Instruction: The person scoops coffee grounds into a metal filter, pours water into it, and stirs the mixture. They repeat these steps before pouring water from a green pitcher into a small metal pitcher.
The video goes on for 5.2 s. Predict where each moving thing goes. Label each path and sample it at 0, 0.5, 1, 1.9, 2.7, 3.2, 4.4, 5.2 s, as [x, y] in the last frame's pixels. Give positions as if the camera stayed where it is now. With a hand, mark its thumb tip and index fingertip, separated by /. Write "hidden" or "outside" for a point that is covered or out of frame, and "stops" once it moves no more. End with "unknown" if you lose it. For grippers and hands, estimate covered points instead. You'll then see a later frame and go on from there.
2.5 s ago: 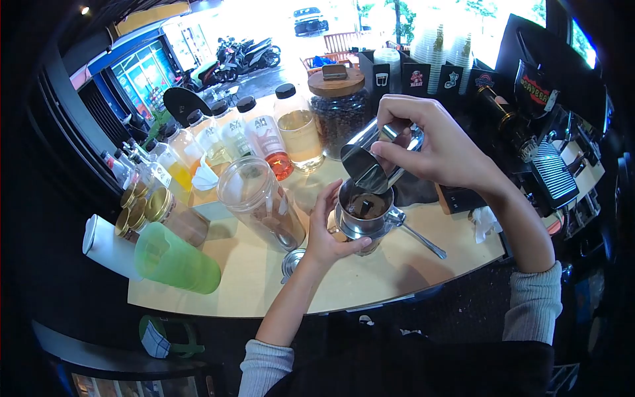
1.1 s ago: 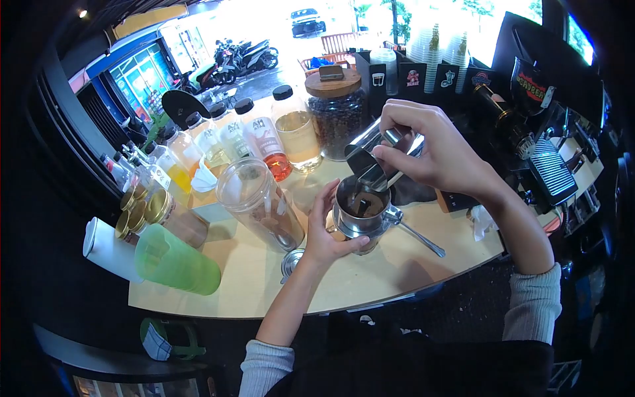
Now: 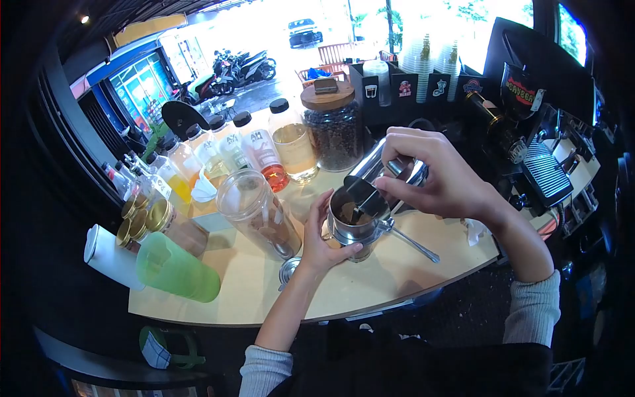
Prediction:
small steel pitcher: [382, 179] [389, 184] [411, 178] [420, 209] stops
metal coffee filter: [353, 217] [354, 216] [354, 215] [354, 213] [355, 214] [357, 214] [355, 212] [359, 200]
metal spoon: [412, 242] [412, 242] [412, 242] [412, 242] [428, 224] [368, 194] [383, 213] [401, 198]
right hand: [383, 181]/[395, 164] [391, 188]/[405, 170] [428, 156]/[437, 161] [449, 214]/[458, 207] [458, 233]/[458, 231] [392, 207]/[393, 199] [406, 241]/[392, 223] [425, 237]/[411, 220]

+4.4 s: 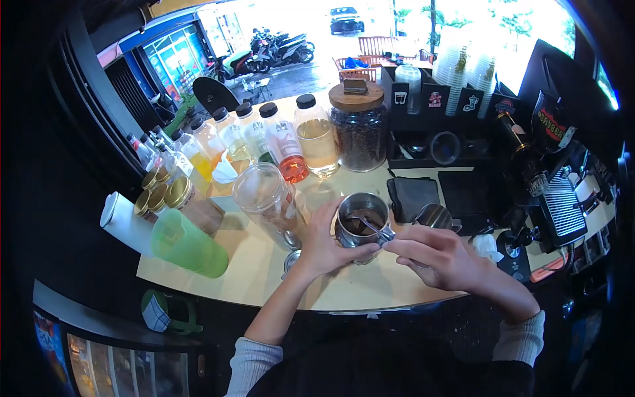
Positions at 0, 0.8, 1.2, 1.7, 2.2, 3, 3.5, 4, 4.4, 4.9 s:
metal coffee filter: [362, 220] [367, 211] [365, 211] [365, 213] [367, 211] [367, 206] [372, 206] [366, 206] stops
metal spoon: [382, 234] [401, 225] [412, 236] [406, 224] [407, 215] [397, 225] [392, 223] [399, 232] [382, 243] [381, 238]
left hand: [374, 249]/[351, 197] [367, 242]/[367, 183] [363, 241]/[370, 179] [361, 241]/[373, 179] [361, 240]/[372, 181] [371, 233]/[365, 176] [375, 229]/[367, 174] [377, 228]/[357, 178] [376, 228]/[354, 175] [376, 228]/[351, 176]
right hand: [401, 261]/[390, 243] [420, 262]/[408, 245] [426, 258]/[417, 242] [424, 242]/[418, 229] [426, 214]/[423, 215] [410, 256]/[402, 238] [397, 257]/[397, 242] [397, 271]/[400, 248] [394, 266]/[389, 258] [398, 272]/[389, 251]

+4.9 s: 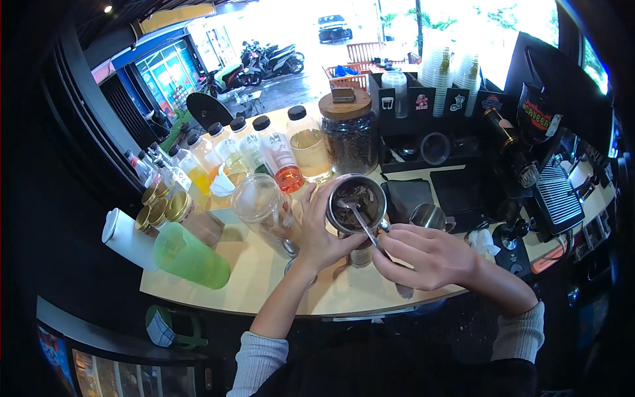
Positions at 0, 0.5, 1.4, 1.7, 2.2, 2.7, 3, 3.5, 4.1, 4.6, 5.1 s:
small steel pitcher: [427, 219] [427, 219] [427, 219] [427, 219] [427, 219] [427, 219] [427, 219] [428, 226] [399, 186] [355, 187] [340, 185]
metal coffee filter: [356, 205] [356, 206] [351, 213] [354, 219] [355, 221] stops
metal spoon: [372, 236] [378, 233] [387, 221] [381, 218] [378, 218] [373, 216] [338, 188] [332, 187] [311, 185] [313, 188] [316, 188]
left hand: [370, 229]/[342, 181] [359, 236]/[342, 177] [356, 241]/[344, 184] [363, 244]/[348, 191] [363, 248]/[350, 194] [360, 223]/[359, 208] [347, 202]/[346, 195] [338, 191]/[340, 183] [320, 186]/[324, 175] stops
right hand: [392, 269]/[381, 249] [402, 262]/[380, 242] [398, 246]/[390, 229] [391, 236]/[384, 224] [386, 226]/[381, 218] [364, 229]/[362, 212] [419, 206]/[419, 191] [443, 226]/[444, 230] [422, 165]/[432, 166] [380, 165]/[398, 155] [368, 170]/[373, 153]

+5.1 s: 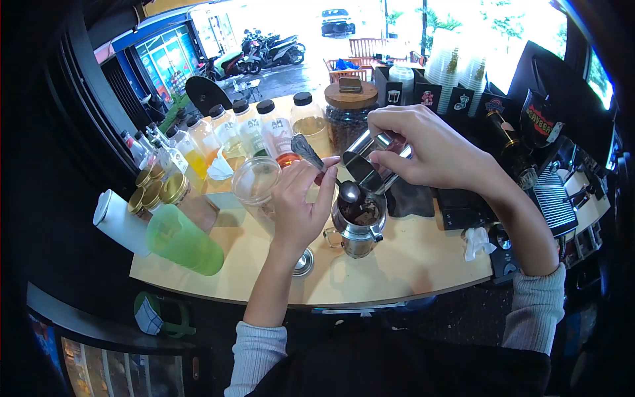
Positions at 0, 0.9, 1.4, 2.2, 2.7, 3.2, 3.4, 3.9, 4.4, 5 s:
small steel pitcher: [375, 159] [388, 167] [405, 177] [440, 229] [387, 328] [245, 317] [221, 268] [230, 258] stops
metal spoon: [326, 171] [339, 187] [335, 229] [338, 242] stops
green plastic pitcher: [184, 241] [184, 241] [184, 241] [184, 241] [184, 241] [184, 241] [184, 241] [184, 239] [179, 247] [172, 248]
left hand: [330, 169]/[333, 159] [342, 189]/[345, 177] [344, 226]/[353, 214] [315, 238]/[319, 210] [278, 334]/[271, 311] [204, 321]/[191, 300] [173, 297]/[162, 278] [157, 241]/[165, 221] [163, 241]/[162, 218] [175, 249]/[164, 221]
right hand: [381, 156]/[387, 140] [385, 166]/[402, 150] [414, 159]/[431, 162] [482, 207]/[483, 216] [425, 301]/[430, 309] [269, 290]/[276, 298] [241, 247]/[247, 256] [251, 246]/[253, 253] [249, 249]/[250, 254] [246, 251]/[247, 255]

